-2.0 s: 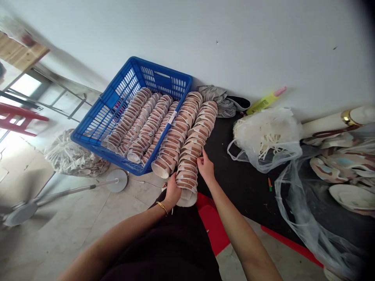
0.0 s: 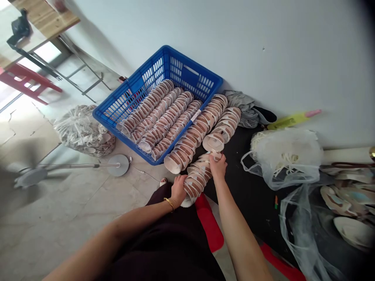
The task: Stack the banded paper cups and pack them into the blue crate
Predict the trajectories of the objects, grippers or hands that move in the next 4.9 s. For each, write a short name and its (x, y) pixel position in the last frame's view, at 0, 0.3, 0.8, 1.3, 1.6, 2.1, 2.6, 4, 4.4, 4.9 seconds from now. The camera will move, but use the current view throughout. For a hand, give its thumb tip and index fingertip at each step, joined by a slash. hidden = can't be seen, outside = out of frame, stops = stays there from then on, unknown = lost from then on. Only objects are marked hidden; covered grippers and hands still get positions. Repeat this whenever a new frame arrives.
stack of brown-banded white cups: (198, 178) (219, 175) (183, 111) (190, 111) (192, 112) (191, 113) (191, 107) (191, 109) (191, 106) (190, 109)
left hand: (184, 186)/(188, 177) (198, 184)/(202, 175) (170, 118)/(172, 109) (180, 112)/(182, 107) (181, 115)/(184, 109) (182, 119)/(183, 108) (187, 115)/(194, 108) (181, 120)/(183, 108) (181, 120)/(182, 106) (174, 138)/(181, 129)
right hand: (210, 155)/(219, 155) (239, 154)/(250, 153) (191, 79)/(203, 83) (198, 93)/(204, 94) (198, 95)/(204, 95) (197, 96)/(203, 95) (195, 100)/(197, 100) (204, 139)/(202, 137) (216, 146)/(215, 144) (202, 156)/(203, 153)

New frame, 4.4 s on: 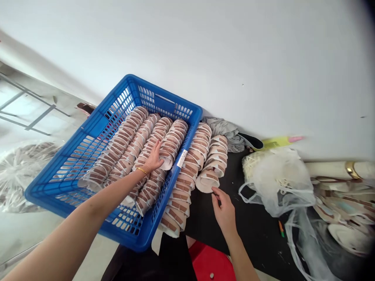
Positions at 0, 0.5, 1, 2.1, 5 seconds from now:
left hand: (164, 159)/(163, 142) (163, 215)/(170, 200) (162, 245)/(159, 224) (172, 216)/(167, 208) unknown
right hand: (214, 195)/(212, 190) (201, 213)/(200, 205) (174, 231)/(185, 205) (189, 220)/(189, 206) (198, 167)/(199, 160)

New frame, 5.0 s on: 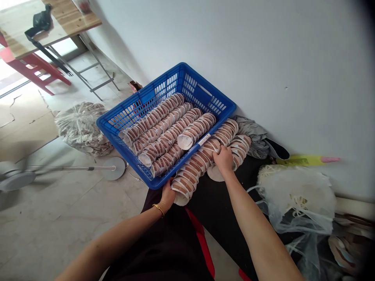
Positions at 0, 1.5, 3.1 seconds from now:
long stack of brown-banded white cups: (195, 170) (188, 178) (156, 160)
right hand: (215, 152)/(218, 148) (198, 158)/(206, 144) unknown

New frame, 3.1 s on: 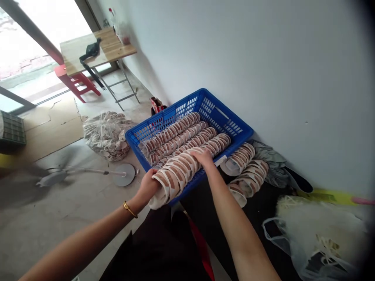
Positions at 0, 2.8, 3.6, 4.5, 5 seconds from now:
long stack of brown-banded white cups: (176, 176) (182, 175) (184, 172) stops
left hand: (164, 178)/(161, 177) (200, 159)/(198, 155) (206, 160)/(200, 146) (207, 159)/(207, 144) (212, 159)/(217, 151)

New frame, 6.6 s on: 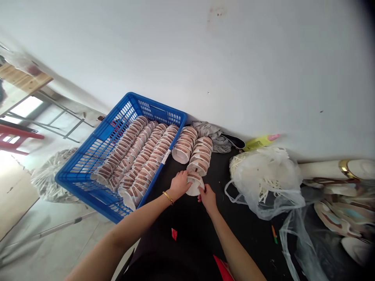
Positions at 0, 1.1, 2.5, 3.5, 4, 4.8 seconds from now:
short stack of brown-banded white cups: (199, 164) (200, 159) (201, 158) (201, 159) (203, 177) (182, 178)
left hand: (191, 182)/(189, 173) (193, 169)/(194, 160) (193, 168)/(195, 160) (194, 167)/(196, 159) (191, 186)/(197, 178) (171, 185)/(172, 176)
right hand: (198, 185)/(198, 189) (206, 173)/(205, 168) (210, 159)/(206, 152) (202, 150)/(213, 140) (209, 164)/(217, 156) (180, 159)/(196, 147)

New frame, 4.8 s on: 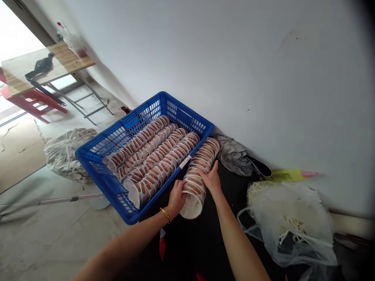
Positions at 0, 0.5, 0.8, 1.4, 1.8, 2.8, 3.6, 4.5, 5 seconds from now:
short stack of brown-banded white cups: (195, 188) (195, 187) (194, 185) (193, 180) (192, 181) (193, 180) (193, 181) (185, 203) (185, 207)
short stack of brown-banded white cups: (207, 154) (206, 154) (207, 153) (206, 152) (206, 152) (206, 152) (207, 153) (200, 173) (203, 182)
left hand: (183, 191)/(187, 183) (183, 190)/(188, 181) (181, 190)/(187, 180) (180, 191)/(185, 181) (179, 189)/(184, 181) (180, 188)/(184, 180) (180, 190)/(185, 181) (171, 210)/(177, 200) (172, 211)/(174, 203)
right hand: (199, 168)/(217, 160) (197, 168)/(211, 157) (198, 168)/(211, 157) (198, 189)/(209, 175) (194, 198)/(195, 192) (204, 176)/(203, 169) (206, 154)/(212, 150) (199, 170)/(214, 163) (200, 176)/(217, 174)

